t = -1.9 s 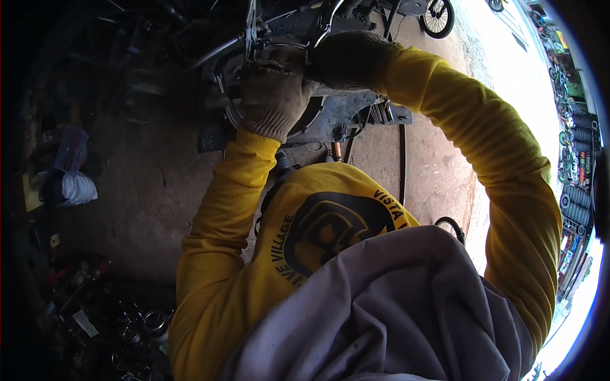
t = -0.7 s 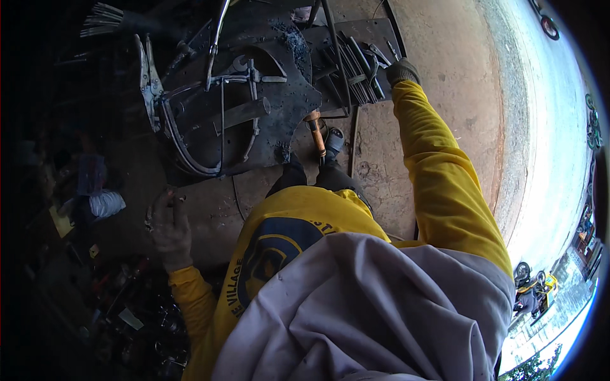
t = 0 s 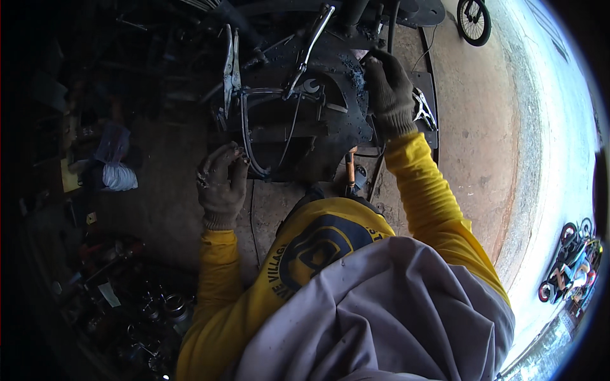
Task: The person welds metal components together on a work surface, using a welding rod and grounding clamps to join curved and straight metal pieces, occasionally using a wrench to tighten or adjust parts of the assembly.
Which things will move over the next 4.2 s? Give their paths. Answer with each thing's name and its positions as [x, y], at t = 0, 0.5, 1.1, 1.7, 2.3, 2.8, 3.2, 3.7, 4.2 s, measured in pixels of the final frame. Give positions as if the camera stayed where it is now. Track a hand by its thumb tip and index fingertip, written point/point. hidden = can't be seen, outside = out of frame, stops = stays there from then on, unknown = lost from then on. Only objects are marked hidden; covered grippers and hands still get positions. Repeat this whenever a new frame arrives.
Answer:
shiny chrome locking pliers: [308, 52] [317, 59] [236, 75] [359, 123] outside hidden hidden hidden hidden
left hand: [241, 162]/[242, 155] [249, 182]/[243, 172] [242, 171]/[236, 159] [364, 139]/[359, 124] [295, 153]/[287, 141] [270, 164]/[260, 157] [237, 47]/[217, 42] [248, 28]/[240, 28] [251, 16]/[252, 18]
right hand: [370, 62]/[371, 53] [328, 27]/[334, 17] outside [362, 153]/[367, 136] outside outside [409, 73]/[415, 64] [379, 98]/[381, 85] [238, 28]/[250, 21]

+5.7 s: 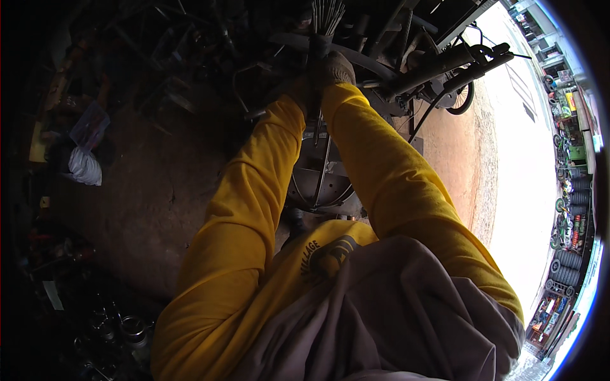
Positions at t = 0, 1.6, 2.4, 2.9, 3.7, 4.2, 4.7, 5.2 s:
large open-end wrench: [346, 135] [346, 135] [346, 135] [346, 135] [321, 128] [341, 112] [349, 136] [345, 130]
left hand: [328, 56]/[311, 60] [326, 163]/[314, 143] [275, 223]/[267, 212] [291, 208]/[283, 202] [261, 234]/[258, 226] [327, 187]/[314, 180] [325, 188]/[312, 187] [325, 190]/[311, 186]
right hand: [309, 53]/[322, 62] [460, 88]/[454, 95] [440, 49]/[442, 51] [422, 137]/[422, 130] [340, 119]/[333, 116] [356, 110]/[349, 108] [370, 135]/[361, 124] [359, 122]/[349, 115]

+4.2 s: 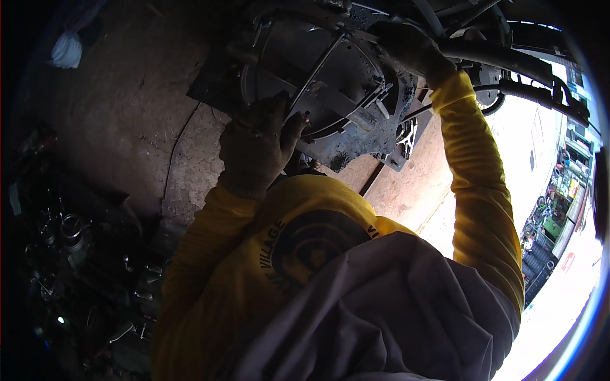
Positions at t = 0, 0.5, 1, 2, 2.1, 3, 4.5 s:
large open-end wrench: [360, 34] [359, 64] [358, 51] [356, 74] [356, 75] [324, 40] [359, 73]
right hand: [380, 43]/[372, 36] [385, 76]/[380, 58] [381, 52]/[372, 39] [378, 72]/[366, 67] [382, 73]/[369, 64] outside [387, 74]/[378, 58]

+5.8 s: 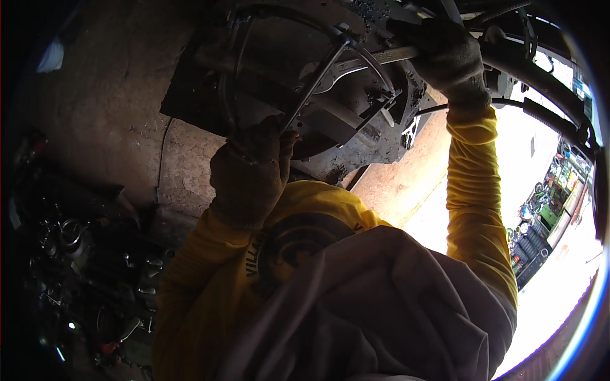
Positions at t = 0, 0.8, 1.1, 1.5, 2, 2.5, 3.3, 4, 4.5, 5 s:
large open-end wrench: [367, 61] [292, 35] [335, 25] [363, 67] [347, 54] [328, 18] [352, 60] [367, 67] [358, 67] [338, 56]
left hand: [295, 134]/[276, 120] [293, 131]/[272, 122] [288, 130]/[270, 120] [285, 131]/[263, 121] [288, 130]/[266, 121] [288, 133]/[270, 119] [281, 130]/[261, 122] [284, 131]/[264, 124] [285, 129]/[258, 128] [292, 132]/[272, 119]
right hand: [394, 42]/[389, 22] outside outside [409, 56]/[401, 46] [366, 11]/outside outside [382, 23]/[370, 11] [417, 48]/[408, 39] [406, 57]/[401, 48] [363, 36]/[352, 25]

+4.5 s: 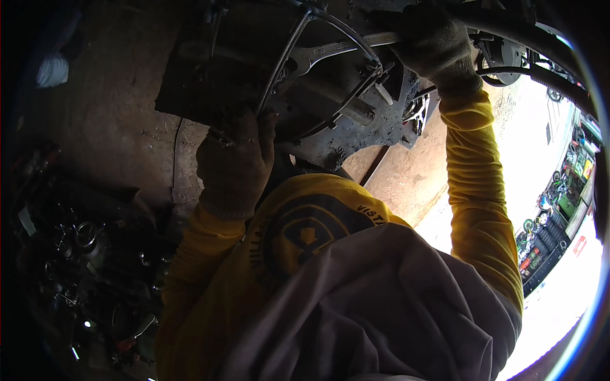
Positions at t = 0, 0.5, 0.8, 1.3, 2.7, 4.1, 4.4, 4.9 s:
large open-end wrench: [347, 46] [323, 36] [352, 36] [345, 53] [357, 46] [349, 39] [341, 48] [271, 23]
left hand: [273, 113]/[247, 115] [281, 116]/[259, 105] [285, 119]/[265, 105] [278, 119]/[255, 109] [275, 117]/[257, 107] [272, 114]/[249, 111] [272, 115]/[248, 116] [272, 112]/[254, 106]
right hand: [396, 30]/[388, 20] [346, 13]/[332, 3] [381, 29]/[368, 7] [383, 44]/[379, 38] [399, 10]/[405, 19] [380, 5]/[405, 23] [366, 14]/[393, 29] outside

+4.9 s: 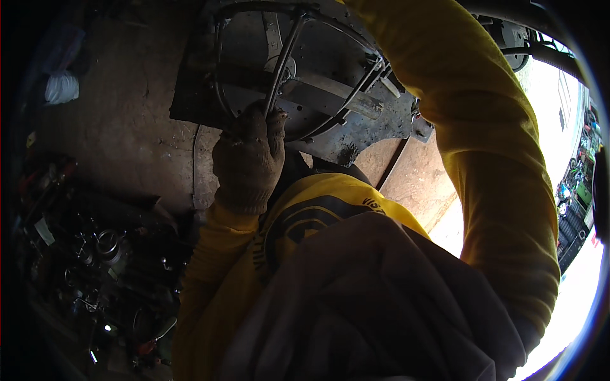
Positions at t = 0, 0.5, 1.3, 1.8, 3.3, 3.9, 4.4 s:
large open-end wrench: [272, 29] [344, 38] [351, 41] [350, 49] [337, 44] [279, 17] [339, 41]
left hand: [281, 113]/[264, 109] [280, 117]/[259, 112] [292, 117]/[265, 114] [286, 119]/[257, 120] [284, 115]/[258, 123] [282, 115]/[263, 110] [279, 114]/[254, 114]
right hand: outside outside/[395, 3] [381, 2]/[404, 15] [375, 12]/[400, 25] [359, 15]/[379, 15] outside outside/[389, 8]

